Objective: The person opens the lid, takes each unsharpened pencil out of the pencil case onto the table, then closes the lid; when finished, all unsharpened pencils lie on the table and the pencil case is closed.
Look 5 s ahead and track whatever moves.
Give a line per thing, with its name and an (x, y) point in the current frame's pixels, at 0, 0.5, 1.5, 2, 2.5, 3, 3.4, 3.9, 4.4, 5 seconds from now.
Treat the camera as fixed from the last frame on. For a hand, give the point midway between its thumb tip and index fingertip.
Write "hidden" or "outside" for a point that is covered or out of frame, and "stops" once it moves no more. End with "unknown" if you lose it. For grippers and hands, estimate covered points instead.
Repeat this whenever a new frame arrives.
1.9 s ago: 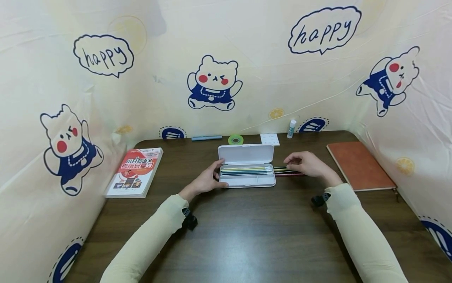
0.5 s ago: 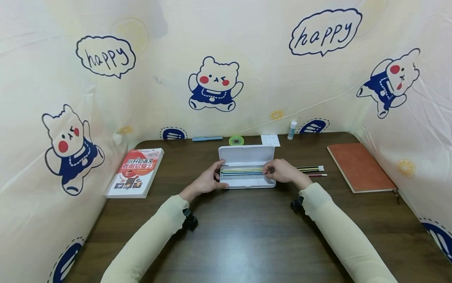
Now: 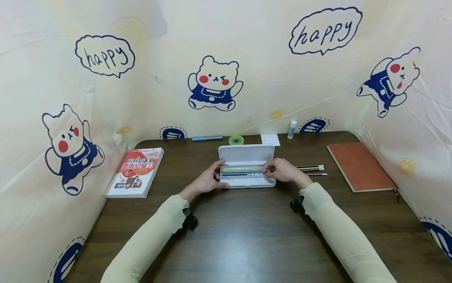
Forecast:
dark blue pencil: (245, 174) (249, 172) (284, 168) (298, 174) (299, 177) stops
right hand: (258, 175) (261, 172) (299, 168) (312, 176) (312, 177) (308, 174) (298, 169) (275, 168) (260, 174) (258, 176)

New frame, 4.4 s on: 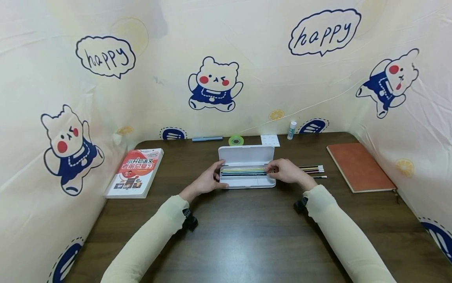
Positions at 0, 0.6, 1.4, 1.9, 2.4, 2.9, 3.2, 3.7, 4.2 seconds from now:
dark green pencil: (245, 175) (245, 175) (245, 174) (250, 172) (266, 169) (284, 170) (293, 173) (299, 177) (300, 180)
right hand: (260, 174) (258, 177) (258, 175) (265, 171) (279, 168) (298, 170) (307, 172) (312, 178) (312, 178)

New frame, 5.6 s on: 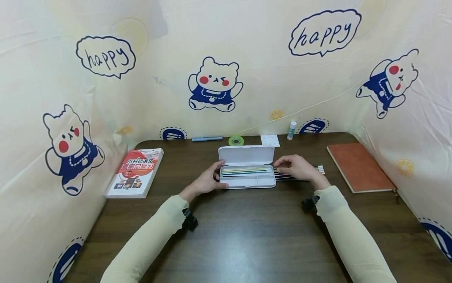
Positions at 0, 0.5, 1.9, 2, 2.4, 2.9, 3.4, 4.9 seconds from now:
teal pencil: (245, 173) (245, 173) (245, 175) (245, 175) (245, 175) (248, 174) (264, 171) (301, 182)
right hand: (269, 168) (260, 171) (258, 175) (258, 175) (257, 176) (262, 172) (277, 170) (315, 182)

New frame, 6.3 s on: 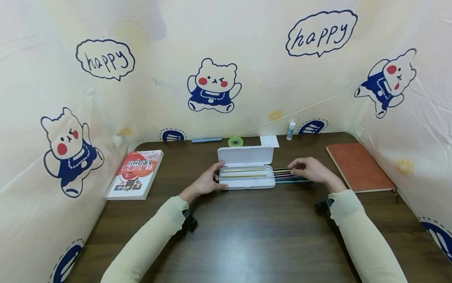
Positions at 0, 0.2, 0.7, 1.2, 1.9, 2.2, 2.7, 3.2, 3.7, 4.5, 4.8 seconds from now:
yellow pencil: (244, 177) (244, 177) (244, 177) (244, 176) (245, 175) (245, 175) (248, 173) (265, 171) (284, 171) (299, 181) (299, 182)
right hand: (283, 170) (274, 170) (259, 175) (256, 177) (257, 176) (256, 176) (262, 172) (278, 170) (298, 172) (312, 181) (312, 181)

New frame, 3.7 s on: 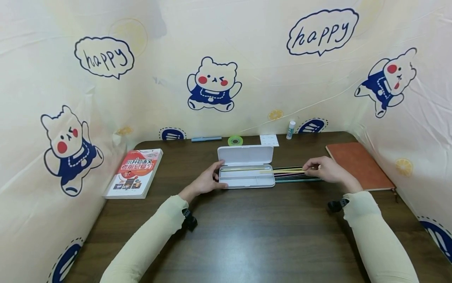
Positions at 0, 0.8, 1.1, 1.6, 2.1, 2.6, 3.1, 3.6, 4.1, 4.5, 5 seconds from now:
yellow pencil: (284, 171) (299, 181) (299, 182) stops
dark blue pencil: (244, 176) (244, 176) (244, 176) (244, 176) (244, 176) (244, 176) (244, 176) (244, 176) (245, 175) (249, 173) (265, 172)
right hand: (298, 171) (312, 180) (312, 181) (309, 178) (290, 168) (266, 171) (258, 176) (257, 177) (257, 175) (262, 172) (279, 172)

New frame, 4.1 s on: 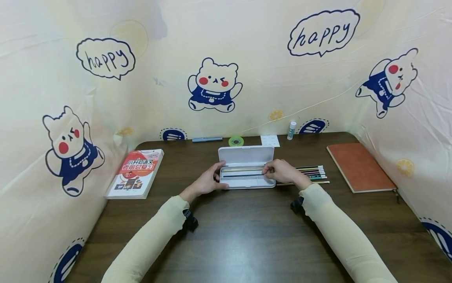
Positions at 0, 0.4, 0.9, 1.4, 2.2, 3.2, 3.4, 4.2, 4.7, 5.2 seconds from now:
dark blue pencil: (246, 175) (249, 174) (266, 172) (285, 174) (300, 185) stops
right hand: (257, 176) (262, 173) (280, 172) (300, 174) (313, 183) (304, 177) (296, 172) (266, 171) (260, 171) (257, 177)

